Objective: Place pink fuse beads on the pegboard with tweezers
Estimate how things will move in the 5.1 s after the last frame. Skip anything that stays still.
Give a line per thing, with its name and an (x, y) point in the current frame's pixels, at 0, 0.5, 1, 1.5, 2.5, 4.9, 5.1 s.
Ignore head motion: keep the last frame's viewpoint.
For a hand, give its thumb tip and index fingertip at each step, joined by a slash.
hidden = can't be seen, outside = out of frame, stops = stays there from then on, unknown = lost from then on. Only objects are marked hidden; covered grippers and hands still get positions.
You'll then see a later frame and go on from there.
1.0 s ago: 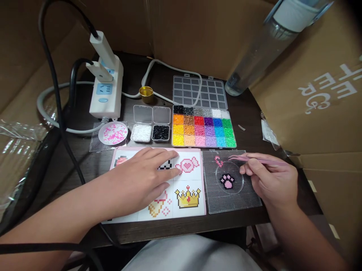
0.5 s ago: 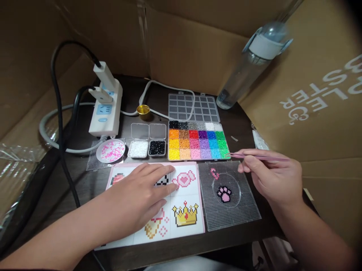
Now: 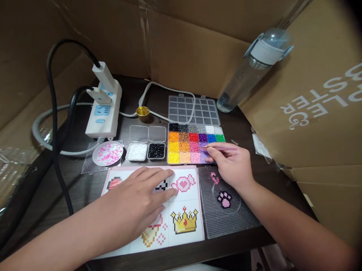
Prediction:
pink tweezers: (221, 148) (220, 149) (242, 148) (250, 181) (249, 182) (272, 150) (248, 149)
right hand: (203, 146)/(204, 147) (202, 147)/(204, 148) (225, 144)/(223, 148) (238, 176)/(234, 180) (237, 178)/(232, 179) (252, 143)/(251, 144) (231, 143)/(229, 144)

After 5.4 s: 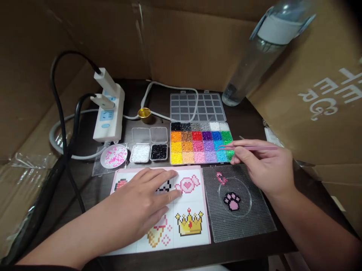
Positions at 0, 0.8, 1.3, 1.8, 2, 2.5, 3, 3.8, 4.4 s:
pink tweezers: (248, 148) (225, 153) (224, 154) (224, 153) (224, 153) (230, 151) (239, 153) (254, 154) (256, 171)
right hand: (230, 144)/(229, 145) (209, 153)/(209, 156) (209, 154)/(208, 156) (209, 153)/(207, 155) (209, 154)/(208, 156) (215, 151)/(213, 154) (222, 150)/(220, 154) (235, 150)/(234, 153) (240, 168)/(243, 183)

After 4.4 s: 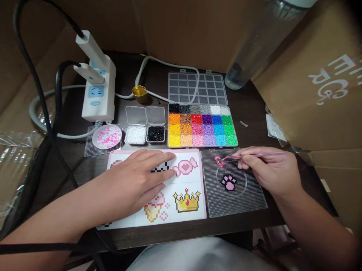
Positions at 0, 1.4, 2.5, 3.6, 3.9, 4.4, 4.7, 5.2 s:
right hand: (238, 152)/(239, 166) (240, 152)/(241, 165) (239, 151)/(242, 167) (238, 152)/(236, 160) stops

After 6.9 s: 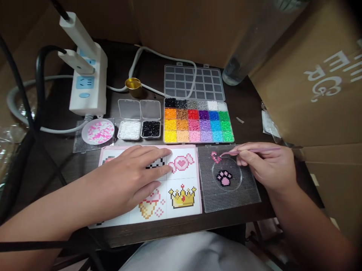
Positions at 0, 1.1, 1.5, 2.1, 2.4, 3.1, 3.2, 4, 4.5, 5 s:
pink tweezers: (249, 151) (246, 151) (246, 152) (252, 146) (256, 143) (253, 140) (253, 140) (255, 119) (241, 126) (237, 127)
right hand: (235, 148)/(232, 154) (231, 149)/(230, 158) (232, 150)/(230, 157) (240, 145)/(237, 147) (247, 142)/(244, 138) (243, 137)/(239, 138) (240, 137)/(236, 139) (239, 116)/(236, 121) (227, 125)/(224, 128) (221, 124)/(219, 126)

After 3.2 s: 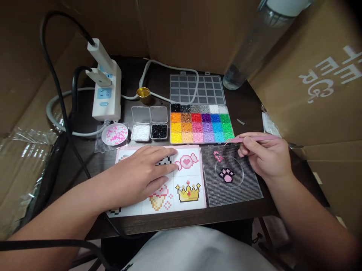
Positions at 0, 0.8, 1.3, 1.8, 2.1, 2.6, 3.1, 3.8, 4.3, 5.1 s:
pink tweezers: (251, 139) (252, 121) (240, 127) (236, 128) (224, 131) (222, 132) (222, 133) (253, 135) (251, 150) (247, 153)
right hand: (239, 137)/(236, 139) (238, 118)/(235, 122) (227, 126)/(225, 130) (222, 126)/(220, 128) (207, 130)/(206, 132) (209, 133)/(206, 136) (208, 134)/(205, 137) (236, 134)/(233, 136) (240, 148)/(241, 160) (233, 153)/(233, 158)

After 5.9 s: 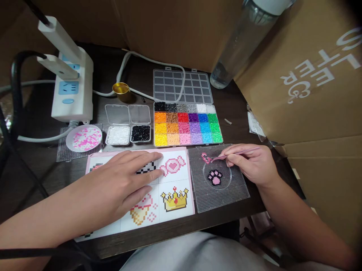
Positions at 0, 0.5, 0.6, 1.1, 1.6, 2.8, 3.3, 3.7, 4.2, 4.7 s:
right hand: (223, 153)/(227, 166) (224, 152)/(227, 165) (224, 152)/(224, 162) (220, 151)/(216, 156) stops

